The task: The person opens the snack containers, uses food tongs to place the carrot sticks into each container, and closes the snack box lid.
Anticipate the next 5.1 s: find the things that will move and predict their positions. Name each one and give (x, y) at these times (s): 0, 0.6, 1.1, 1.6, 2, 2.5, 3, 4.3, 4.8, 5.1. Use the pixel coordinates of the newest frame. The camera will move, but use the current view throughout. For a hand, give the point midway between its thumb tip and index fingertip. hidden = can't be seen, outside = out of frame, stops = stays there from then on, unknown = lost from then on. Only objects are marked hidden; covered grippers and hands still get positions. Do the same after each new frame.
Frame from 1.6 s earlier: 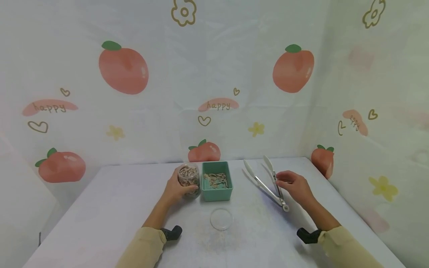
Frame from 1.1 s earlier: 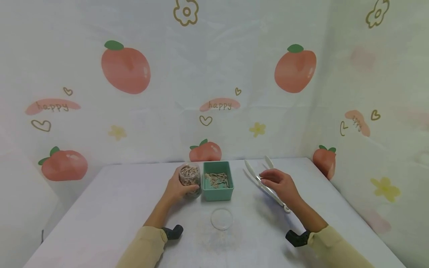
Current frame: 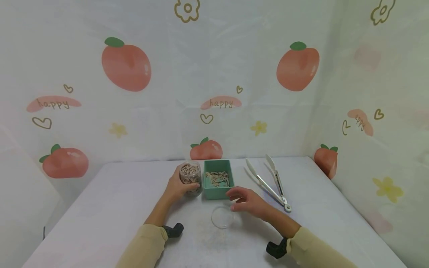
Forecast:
clear round plastic lid: (223, 217) (223, 217) (222, 216) (225, 211) (224, 199) (219, 181) (212, 170) (190, 170) stops
right hand: (227, 203) (218, 215) (218, 219) (220, 213) (218, 202) (213, 185) (204, 174) (184, 174) stops

